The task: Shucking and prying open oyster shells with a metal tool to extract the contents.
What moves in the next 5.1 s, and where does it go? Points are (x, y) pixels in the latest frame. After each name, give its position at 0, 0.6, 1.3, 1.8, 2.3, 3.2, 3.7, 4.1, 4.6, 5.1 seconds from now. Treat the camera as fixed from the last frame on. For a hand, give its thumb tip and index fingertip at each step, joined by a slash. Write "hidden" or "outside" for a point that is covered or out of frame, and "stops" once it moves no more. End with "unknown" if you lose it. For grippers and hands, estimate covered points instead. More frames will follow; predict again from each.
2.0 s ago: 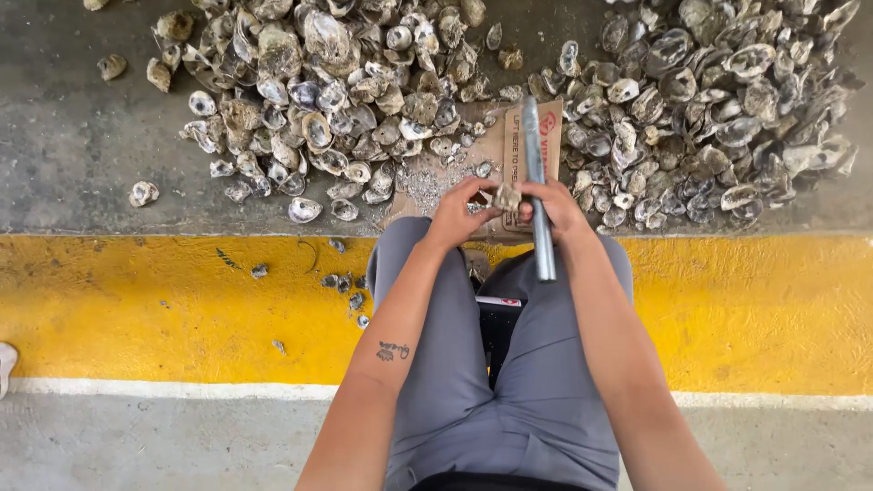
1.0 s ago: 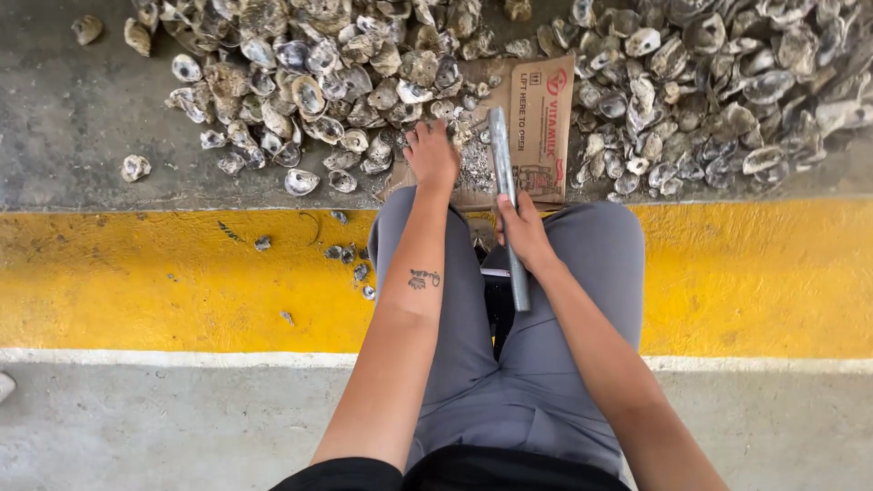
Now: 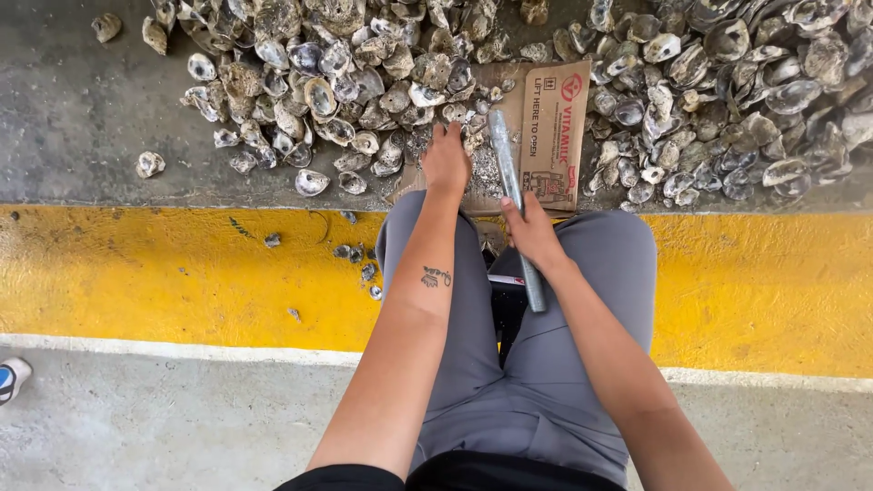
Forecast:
metal pipe tool: (517, 211) (516, 212) (517, 213) (522, 201) (521, 207) (525, 202) (547, 194) (676, 105) (683, 75) (691, 92)
small beige oyster shell: (472, 139) (473, 141) (472, 141) (470, 141) (475, 137) (471, 137) (406, 19) hidden hidden hidden
left hand: (462, 154)/(456, 129) (460, 156)/(454, 128) (457, 157)/(454, 124) (454, 156)/(452, 123) (458, 155)/(455, 125) (457, 155)/(452, 121) (409, 52)/(398, 45) (446, 126)/(429, 110) (487, 175)/(476, 150) (505, 173)/(504, 157)
right hand: (502, 200)/(512, 211) (506, 197)/(512, 205) (506, 198)/(513, 205) (504, 201)/(513, 210) (512, 194)/(521, 201) (508, 196)/(515, 206) (539, 181)/(537, 192) (646, 128)/(676, 112) (669, 114)/(695, 94) (641, 110)/(690, 85)

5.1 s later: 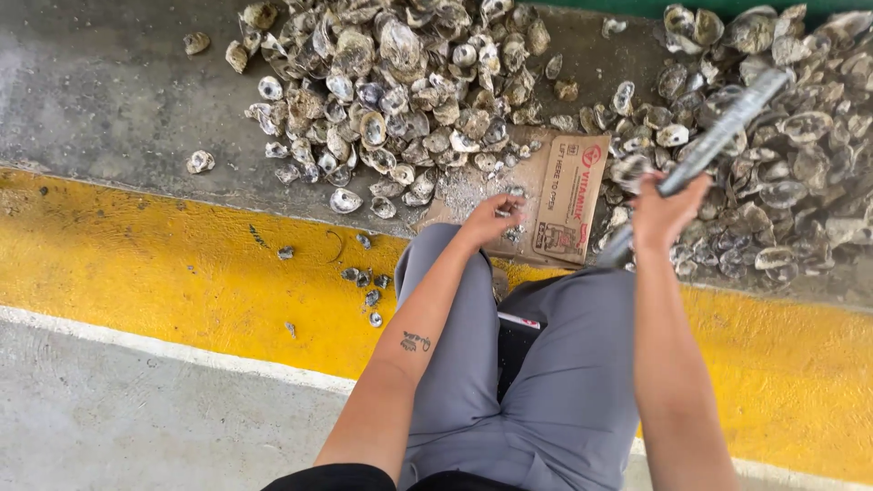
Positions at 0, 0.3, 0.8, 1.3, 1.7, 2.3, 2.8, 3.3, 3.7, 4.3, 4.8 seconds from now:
metal pipe tool: (693, 166) (584, 194) (571, 220) (538, 253) (536, 256) (537, 245) (532, 258) (530, 256) (532, 248) (531, 259) (536, 242)
small whitish oyster shell: (630, 170) (543, 187) (507, 184) (495, 187) stops
left hand: (522, 218)/(522, 204) (517, 201)/(522, 175) (503, 184)/(504, 174) (482, 205)/(486, 178) (480, 196)/(484, 175) (477, 197)/(486, 179) stops
right hand: (649, 176)/(692, 161) (555, 194)/(578, 184) (549, 217)/(561, 207) (522, 243)/(531, 249) (521, 244)/(535, 241) (524, 241)/(539, 236) (517, 250)/(534, 254) (515, 249)/(530, 246) (518, 245)/(534, 243) (515, 249)/(533, 252) (522, 241)/(539, 240)

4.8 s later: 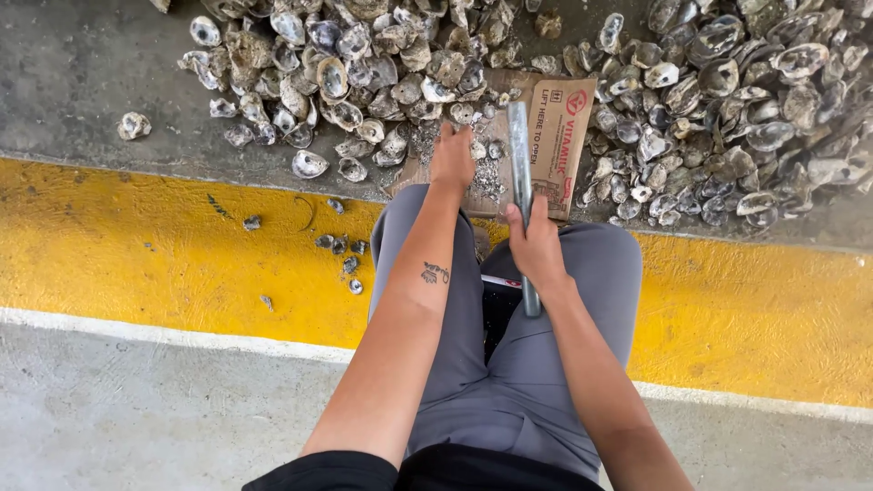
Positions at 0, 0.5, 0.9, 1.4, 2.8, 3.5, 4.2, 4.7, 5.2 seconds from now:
metal pipe tool: (525, 209) (516, 225) (517, 224) (524, 207) (519, 210) (526, 216) (663, 153) (625, 123) (592, 133)
small whitish oyster shell: (476, 150) (476, 150) (476, 150) (478, 147) (474, 145) (474, 146) outside hidden hidden
left hand: (459, 160)/(468, 143) (460, 158)/(468, 139) (459, 157)/(469, 140) (465, 161)/(469, 138) (459, 156)/(467, 130) (459, 163)/(464, 133) outside (493, 138)/(483, 113) (545, 169)/(553, 132)
right hand: (510, 207)/(528, 206) (500, 217)/(518, 214) (502, 215)/(520, 217) (509, 206)/(526, 203) (504, 206)/(521, 204) (512, 206)/(519, 215) (629, 162)/(655, 152) (621, 153)/(637, 128) (568, 145)/(576, 123)

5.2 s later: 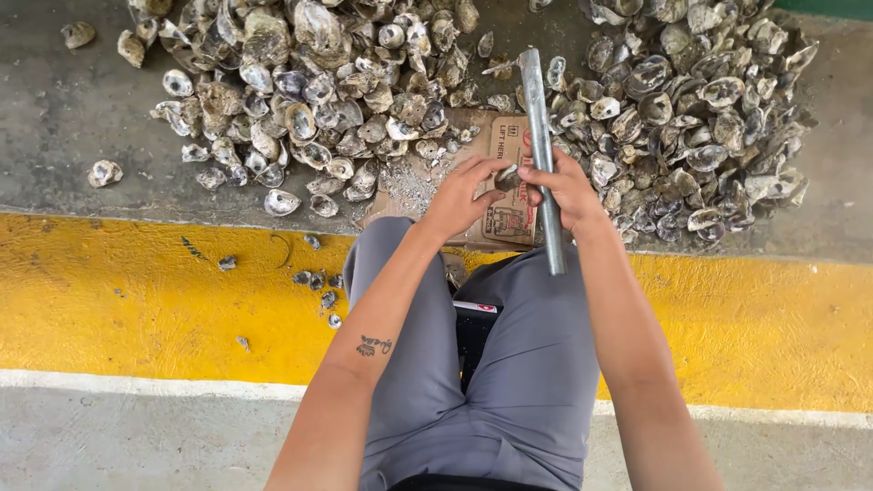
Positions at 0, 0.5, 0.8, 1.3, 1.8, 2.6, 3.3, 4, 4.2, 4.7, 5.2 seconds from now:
metal pipe tool: (543, 161) (520, 213) (493, 241) (488, 248) (479, 252) (491, 250) (483, 251) (479, 252) (491, 236) (479, 252) (485, 237)
dark gray oyster shell: (507, 176) (453, 177) (430, 170) (437, 179) (433, 180) (441, 182) (445, 179) stops
left hand: (503, 196)/(506, 163) (441, 171)/(447, 172) (430, 181)/(423, 158) (430, 190)/(429, 171) (430, 190)/(429, 172) (435, 194)/(432, 165) (427, 188)/(436, 173) (430, 183)/(438, 167) (430, 180)/(438, 164) (431, 181)/(439, 165) (435, 187)/(442, 163)
right hand: (522, 173)/(528, 153) (504, 210)/(507, 197) (476, 242)/(488, 237) (478, 232)/(480, 244) (469, 233)/(472, 244) (479, 239)/(489, 247) (470, 244)/(477, 247) (464, 245)/(477, 253) (481, 234)/(487, 235) (463, 246)/(477, 253) (472, 239)/(481, 246)

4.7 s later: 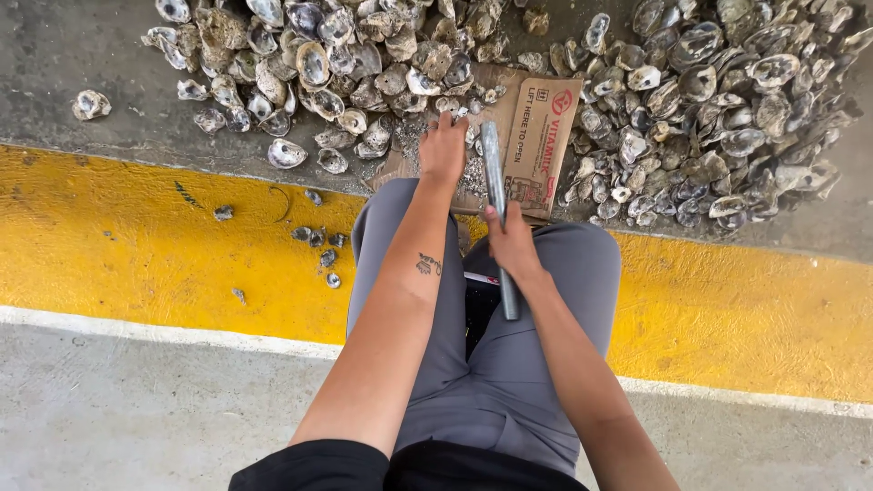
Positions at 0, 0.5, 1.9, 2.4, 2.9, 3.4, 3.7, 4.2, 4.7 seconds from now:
metal pipe tool: (501, 221) (510, 205) (508, 207) (501, 220) (505, 216) (518, 212) (512, 213) (520, 211) (639, 124)
dark gray oyster shell: (471, 135) (471, 138) (470, 136) (468, 137) (472, 139) (469, 134) (467, 131) (466, 139) outside
left hand: (453, 140)/(463, 123) (457, 147)/(467, 122) (461, 149)/(466, 120) (452, 144)/(464, 123) (457, 145)/(465, 124) (465, 141)/(462, 114) (457, 140)/(465, 122) (466, 149)/(461, 127) outside
right hand: (485, 213)/(498, 221) (497, 206)/(505, 215) (492, 204)/(505, 215) (496, 202)/(508, 212) (490, 205)/(502, 217) (512, 198)/(513, 212) (506, 200)/(505, 211) (512, 197)/(510, 204) (607, 122)/(627, 122)

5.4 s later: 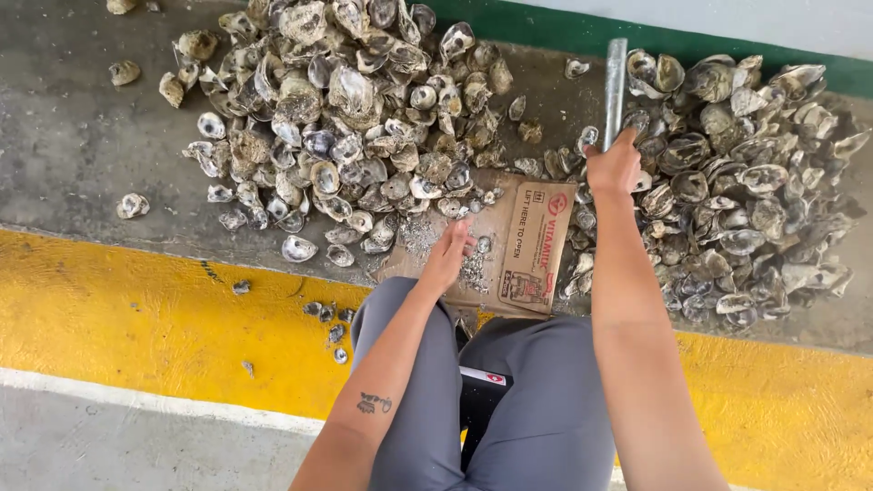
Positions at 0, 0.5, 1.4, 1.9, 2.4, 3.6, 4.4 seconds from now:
metal pipe tool: (611, 130) (613, 177) (531, 321) (515, 323) (503, 319) stops
elongated white oyster shell: (588, 140) (576, 184) (473, 248) (469, 225) (464, 231) stops
left hand: (460, 223)/(472, 220) (477, 244)/(478, 240) (462, 238)/(483, 224) (475, 232)/(462, 209) (477, 243)/(450, 222) (471, 247)/(450, 228) (471, 247)/(451, 225)
right hand: (587, 148)/(620, 139) (588, 193)/(597, 178) (507, 315)/(522, 303) (497, 314)/(505, 315) (487, 307)/(495, 304) (480, 309)/(497, 309) (480, 307)/(497, 307)

